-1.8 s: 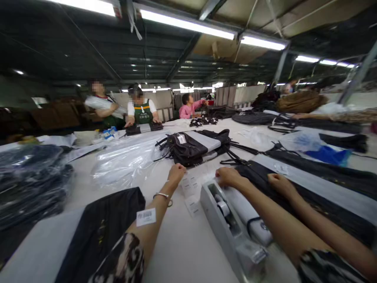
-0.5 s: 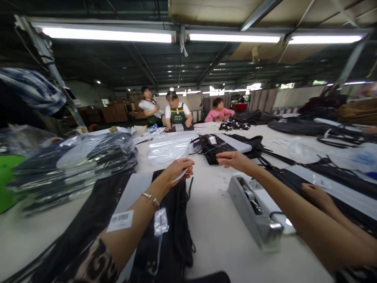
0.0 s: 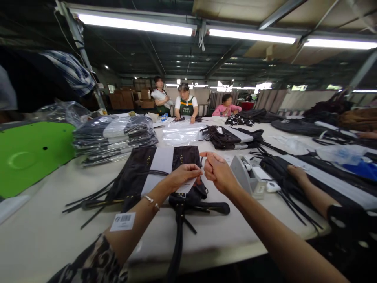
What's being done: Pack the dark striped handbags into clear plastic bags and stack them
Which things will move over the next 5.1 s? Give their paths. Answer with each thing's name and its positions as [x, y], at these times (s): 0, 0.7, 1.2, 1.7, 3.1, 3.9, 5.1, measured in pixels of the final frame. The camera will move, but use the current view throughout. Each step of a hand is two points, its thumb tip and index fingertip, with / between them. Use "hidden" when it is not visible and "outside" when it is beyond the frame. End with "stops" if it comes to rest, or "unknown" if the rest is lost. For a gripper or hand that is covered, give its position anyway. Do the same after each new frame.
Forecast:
white hang tag with string: [187, 186] [211, 227] [216, 223] [207, 222] hidden hidden hidden
left hand: [204, 172]/[200, 174] [180, 187]/[183, 188] [180, 204]/[184, 198] [175, 195]/[180, 194] [176, 194]/[180, 194] [177, 195]/[177, 199] [186, 185]/[190, 187]
right hand: [207, 151]/[200, 155] [184, 192]/[188, 193] [199, 201]/[200, 205] [192, 202]/[192, 205] [186, 205]/[187, 209] [180, 199]/[181, 204] [193, 217]/[195, 213]

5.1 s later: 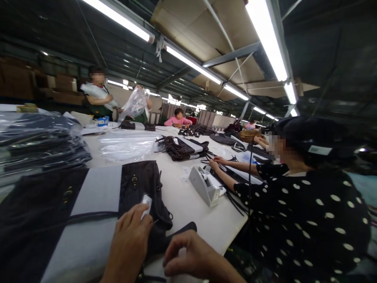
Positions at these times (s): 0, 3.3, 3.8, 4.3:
dark handbag with grey stripe: [91, 216] [104, 193] [105, 193] [100, 204]
right hand: [162, 277]/[164, 265] [143, 235]/[155, 233] [146, 232]/[151, 230] [151, 222]/[152, 223]

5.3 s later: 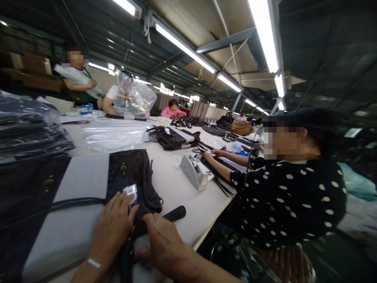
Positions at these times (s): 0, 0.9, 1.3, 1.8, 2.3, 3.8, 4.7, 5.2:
dark handbag with grey stripe: [77, 204] [76, 209] [76, 209] [76, 209] [78, 208] [82, 213] stops
white hang tag with string: hidden [137, 206] [129, 195] [133, 195] [141, 203] stops
left hand: [135, 206]/[132, 196] [122, 204]/[127, 195] [116, 197]/[118, 194] [125, 198]/[117, 186] [118, 201]/[117, 196] [98, 193]/[102, 185] outside outside
right hand: [135, 264]/[142, 223] [144, 199]/[140, 205] [136, 191]/[129, 196] [136, 191]/[128, 196] [151, 188]/[150, 184] [97, 174]/[99, 177] [137, 160]/[140, 162] [148, 178]/[148, 179]

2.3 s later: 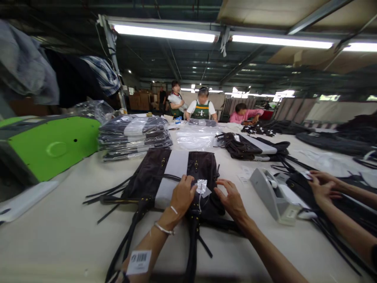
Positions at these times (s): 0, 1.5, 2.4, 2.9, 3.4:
dark handbag with grey stripe: [174, 179] [174, 184] [173, 184] [174, 184] [177, 191]
left hand: [192, 186]/[192, 181] [182, 175]/[184, 170] [138, 184]/[132, 186] [145, 175]/[145, 177] [143, 186]/[141, 190]
right hand: [216, 187]/[216, 183] [182, 162]/[183, 164] [207, 159]/[208, 161] [214, 177]/[214, 178] [218, 186]/[216, 180]

